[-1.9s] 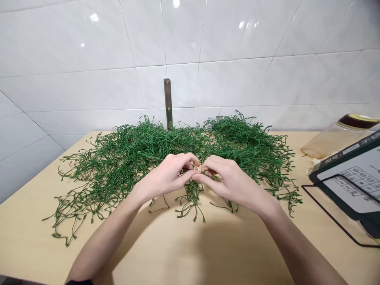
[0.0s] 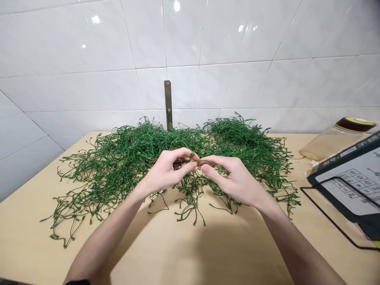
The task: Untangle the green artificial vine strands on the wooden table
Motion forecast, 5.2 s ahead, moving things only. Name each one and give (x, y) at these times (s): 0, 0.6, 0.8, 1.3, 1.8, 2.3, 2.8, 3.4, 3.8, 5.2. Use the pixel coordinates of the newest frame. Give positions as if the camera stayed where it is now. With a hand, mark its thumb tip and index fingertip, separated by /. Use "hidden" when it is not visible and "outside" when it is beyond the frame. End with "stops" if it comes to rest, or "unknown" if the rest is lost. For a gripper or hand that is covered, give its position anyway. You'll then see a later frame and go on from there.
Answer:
small tangle of green vine strands: (192, 187) (191, 191) (191, 194) (185, 201) (187, 199) (189, 187) (190, 189) (190, 198) (187, 203) (183, 202)
left hand: (197, 164)/(197, 166) (201, 176)/(197, 169) (201, 175)/(189, 183) (209, 182)/(184, 193) (206, 159)/(186, 187) (197, 156)/(190, 170) (196, 158)/(196, 165) (201, 171)/(203, 175) (201, 176)/(200, 179) (201, 177)/(193, 184)
right hand: (199, 168)/(195, 168) (206, 175)/(195, 182) (201, 174)/(207, 189) (182, 185)/(209, 189) (223, 151)/(228, 185) (195, 197)/(195, 160) (201, 163)/(202, 177) (205, 177)/(201, 187) (199, 181)/(189, 185) (209, 177)/(208, 181)

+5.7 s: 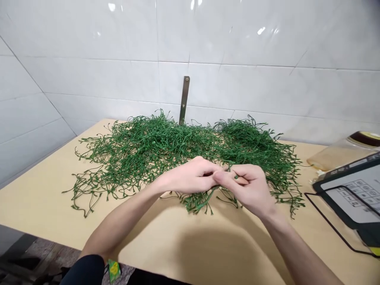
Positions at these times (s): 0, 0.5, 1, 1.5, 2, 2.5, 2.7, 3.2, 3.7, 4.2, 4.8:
small tangle of green vine strands: (202, 198) (202, 184) (199, 190) (202, 187) (204, 189) (206, 187) (205, 188) stops
left hand: (219, 180)/(206, 185) (209, 155)/(201, 166) (199, 165)/(193, 169) (193, 164)/(195, 166) (195, 167)/(197, 169) (198, 169)/(196, 170) (199, 172)/(196, 171) (199, 173)/(197, 170) (201, 176)/(199, 175) (201, 175)/(200, 176) (200, 168)/(194, 177)
right hand: (210, 175)/(248, 189) (208, 160)/(219, 175) (195, 169)/(197, 175) (202, 164)/(203, 169) (201, 169)/(197, 172) (203, 162)/(206, 175) (198, 171)/(204, 177) (204, 170)/(200, 173) (200, 176)/(207, 178) (202, 177)/(207, 184) (201, 170)/(203, 181)

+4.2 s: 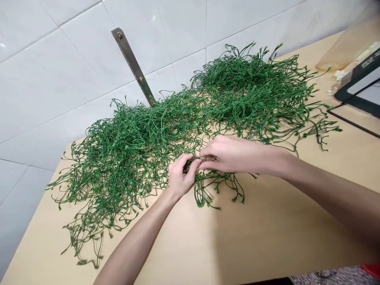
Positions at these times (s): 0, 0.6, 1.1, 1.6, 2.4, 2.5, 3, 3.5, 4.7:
small tangle of green vine strands: (210, 180) (208, 179) (210, 176) (206, 176) (205, 179) (204, 180) (206, 177) (206, 176) (206, 188)
left hand: (198, 161)/(197, 162) (192, 155)/(191, 167) (201, 167)/(193, 184) (183, 150)/(190, 167) (187, 154)/(183, 158) (188, 154)/(184, 159) (191, 155)/(187, 160) (190, 153)/(188, 159) (195, 156)/(189, 170)
right hand: (200, 164)/(209, 168) (195, 157)/(203, 169) (199, 127)/(219, 141) (192, 150)/(192, 158) (186, 164)/(187, 159) (188, 166)/(192, 162) (192, 158)/(192, 156) (193, 148)/(196, 151) (194, 171)/(199, 169)

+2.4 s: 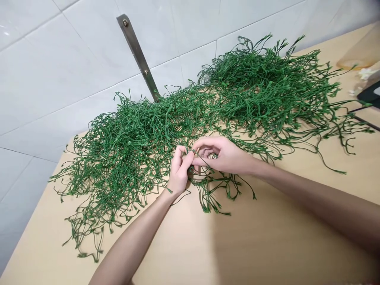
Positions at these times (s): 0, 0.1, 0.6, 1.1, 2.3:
small tangle of green vine strands: (210, 180) (210, 182) (212, 178) (212, 177) (211, 189)
left hand: (192, 153)/(187, 157) (194, 153)/(189, 158) (197, 154)/(192, 159) (196, 152)/(193, 158) (201, 156)/(193, 170)
right hand: (191, 164)/(193, 158) (193, 166)/(197, 162) (199, 158)/(198, 155) (199, 148)/(202, 151) (199, 171)/(204, 169)

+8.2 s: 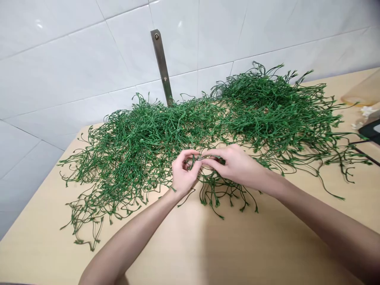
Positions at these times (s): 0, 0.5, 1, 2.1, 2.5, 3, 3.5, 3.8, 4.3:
left hand: (201, 160)/(198, 156) (200, 156)/(203, 154) (202, 157)/(206, 159) (205, 162)/(208, 168) (204, 162)/(204, 172) (200, 157)/(202, 169) (204, 158)/(202, 175) stops
right hand: (203, 160)/(200, 163) (203, 157)/(204, 162) (211, 157)/(203, 159) (205, 155)/(223, 165) (203, 158)/(214, 170) (210, 164)/(194, 162) (209, 166)/(212, 172) (200, 173)/(221, 176) (206, 170)/(225, 173)

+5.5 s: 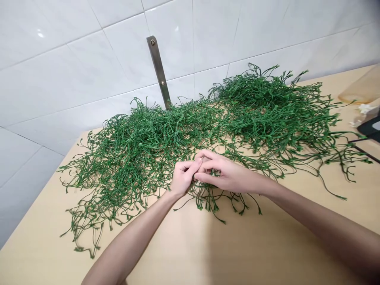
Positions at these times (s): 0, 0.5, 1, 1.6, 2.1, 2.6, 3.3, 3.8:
small tangle of green vine strands: (210, 192) (211, 193) (208, 196) (207, 197) (206, 206) (206, 203) (208, 200) (210, 199)
left hand: (201, 159)/(195, 178) (199, 160)/(199, 178) (208, 166)/(197, 185) (198, 163)/(197, 184) (210, 190)/(195, 194) unknown
right hand: (197, 175)/(204, 184) (201, 172)/(212, 183) (202, 184)/(208, 193) (199, 174)/(207, 186) (200, 188)/(199, 201) (198, 183)/(205, 198) (212, 179)/(210, 186) (215, 174)/(211, 179)

